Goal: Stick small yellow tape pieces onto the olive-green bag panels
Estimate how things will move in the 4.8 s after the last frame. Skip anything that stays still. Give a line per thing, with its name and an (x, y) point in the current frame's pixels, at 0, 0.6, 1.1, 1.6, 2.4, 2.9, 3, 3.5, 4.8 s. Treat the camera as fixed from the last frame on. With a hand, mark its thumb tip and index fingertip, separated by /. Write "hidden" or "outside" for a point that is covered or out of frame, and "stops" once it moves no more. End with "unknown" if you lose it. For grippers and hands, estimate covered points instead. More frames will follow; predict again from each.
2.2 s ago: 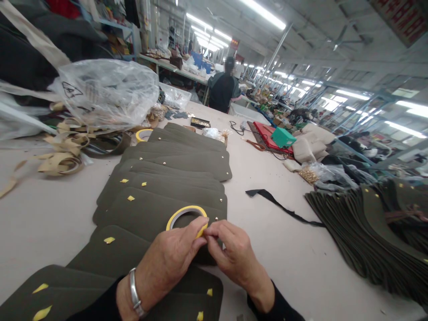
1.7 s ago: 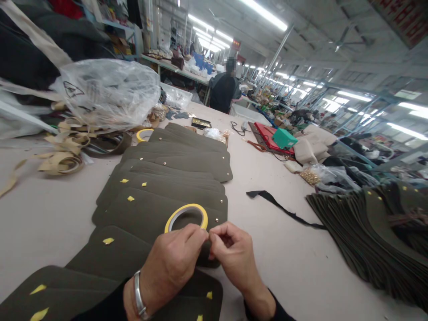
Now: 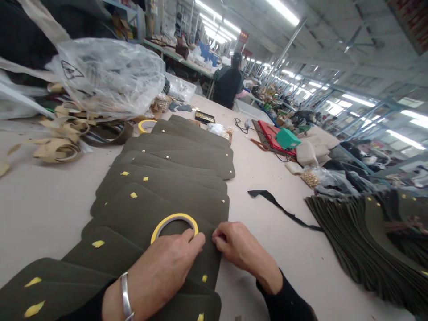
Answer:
yellow tape roll: (175, 235) (188, 230) (191, 227) (187, 227) (186, 229) (188, 222) (188, 217) (197, 230) (194, 214)
small yellow tape piece: hidden hidden (213, 241) (220, 227) (217, 229) hidden hidden hidden (217, 240)
left hand: (189, 247)/(197, 253) (205, 246)/(214, 227) (207, 252)/(206, 263) (198, 251)/(201, 256) (197, 251)/(200, 256) (201, 242)/(205, 243) (203, 238)/(210, 233) (214, 248)/(219, 223) (204, 233)/(207, 238)
right hand: (219, 234)/(215, 241) (215, 244)/(205, 247) (219, 239)/(217, 243) (224, 231)/(219, 235) (221, 233)/(217, 236) (224, 228)/(219, 235) (224, 234)/(219, 245) (222, 248)/(213, 245) (224, 211)/(222, 214)

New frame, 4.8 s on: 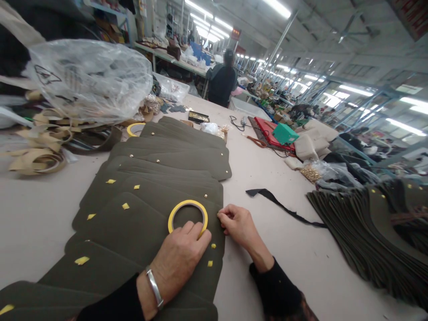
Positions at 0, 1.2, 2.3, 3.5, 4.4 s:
yellow tape roll: (188, 219) (165, 223) (163, 234) (171, 195) (166, 205)
small yellow tape piece: (219, 215) (195, 287) stops
small yellow tape piece: hidden hidden (188, 244) (206, 213) hidden
left hand: (199, 240)/(203, 244) (185, 236)/(187, 240) (182, 251)/(188, 250) (184, 212)/(186, 216) (183, 222)/(183, 223)
right hand: (220, 214)/(218, 217) (212, 215)/(212, 203) (198, 247)/(188, 253) (208, 206)/(206, 209) (196, 219)/(194, 223)

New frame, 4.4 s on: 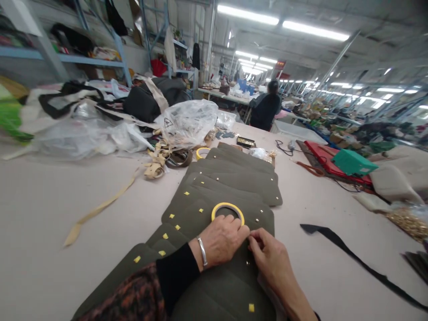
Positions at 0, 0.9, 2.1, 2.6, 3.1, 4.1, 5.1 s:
yellow tape roll: (227, 217) (207, 216) (207, 215) (207, 216) (197, 208) (86, 197) (216, 230)
small yellow tape piece: hidden (251, 243) (248, 264) (248, 266) stops
left hand: (242, 237)/(241, 238) (219, 233)/(220, 236) (220, 234)/(221, 236) (219, 235)/(222, 237) (212, 221)/(215, 223) (96, 207)/(97, 202) (230, 253)/(239, 228)
right hand: (251, 237)/(248, 241) (253, 245)/(251, 249) (253, 270)/(253, 281) (253, 262)/(250, 271) (242, 251)/(243, 259) (169, 219)/(170, 220) (243, 254)/(234, 252)

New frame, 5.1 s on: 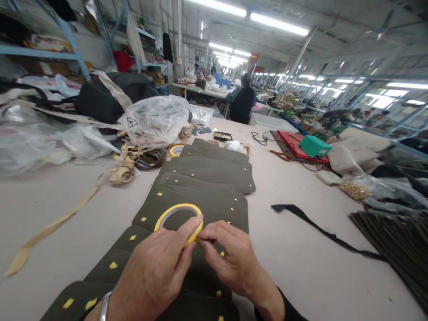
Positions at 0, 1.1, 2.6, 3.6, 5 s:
yellow tape roll: (178, 226) (203, 214) (202, 213) (205, 216) (198, 214)
small yellow tape piece: hidden (234, 217) (228, 221) hidden (230, 229)
small yellow tape piece: hidden hidden hidden (220, 225) (230, 212)
left hand: (192, 244)/(201, 219) (216, 227)/(219, 232) (211, 232)/(215, 235) (216, 230)/(222, 227) (208, 229)/(213, 233)
right hand: (207, 243)/(197, 242) (231, 216)/(234, 223) (230, 221)/(227, 225) (227, 229)/(221, 232) (235, 216)/(232, 219)

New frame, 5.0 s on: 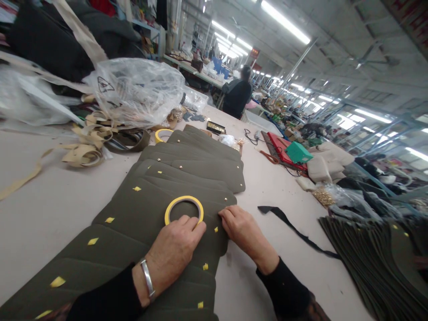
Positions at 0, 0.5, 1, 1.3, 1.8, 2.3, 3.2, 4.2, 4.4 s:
yellow tape roll: (184, 213) (187, 216) (196, 217) (192, 221) (197, 202) (192, 211) (191, 211) (190, 199) (201, 211)
olive-green bag panel: (164, 210) (164, 210) (164, 210) (164, 210) (164, 210) (173, 211) (176, 211) (176, 211) hidden
small yellow tape piece: hidden hidden hidden (215, 235) (232, 223) (225, 230) (223, 239) stops
left hand: (194, 232)/(200, 236) (203, 230)/(216, 213) (206, 238)/(217, 222) (209, 236)/(211, 241) (209, 219)/(210, 223) (207, 228)/(208, 232) (205, 229)/(205, 234) (206, 212)/(209, 208) (214, 226)/(226, 207)
right hand: (225, 218)/(221, 220) (229, 206)/(223, 201) (219, 236)/(209, 238) (222, 240)/(215, 242) (234, 218)/(232, 223) (229, 230)/(229, 237) (233, 239)/(228, 242) (225, 262)/(214, 264) (231, 233)/(225, 224)

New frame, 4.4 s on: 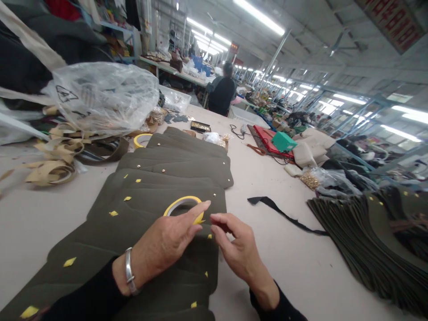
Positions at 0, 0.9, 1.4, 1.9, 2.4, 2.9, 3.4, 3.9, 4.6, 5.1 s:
small yellow tape piece: hidden (210, 225) (217, 222) (217, 223) hidden hidden hidden (211, 241) (211, 241) hidden
small yellow tape piece: hidden hidden hidden hidden hidden hidden (206, 230) (212, 214) (212, 212) hidden
left hand: (198, 225)/(208, 205) (205, 234)/(206, 241) (194, 227)/(197, 230) (195, 224)/(196, 228) (195, 227)/(197, 231) (200, 232)/(209, 209) (198, 232)/(203, 236) (201, 231)/(202, 239) (194, 231)/(197, 235) (182, 230)/(196, 231)
right hand: (216, 229)/(209, 222) (214, 225)/(213, 228) (219, 221)/(217, 225) (224, 220)/(222, 214) (219, 223)/(215, 228) (213, 231)/(206, 226) (213, 233)/(207, 237) (212, 216)/(213, 220) (214, 212)/(213, 209) (212, 217)/(208, 217)

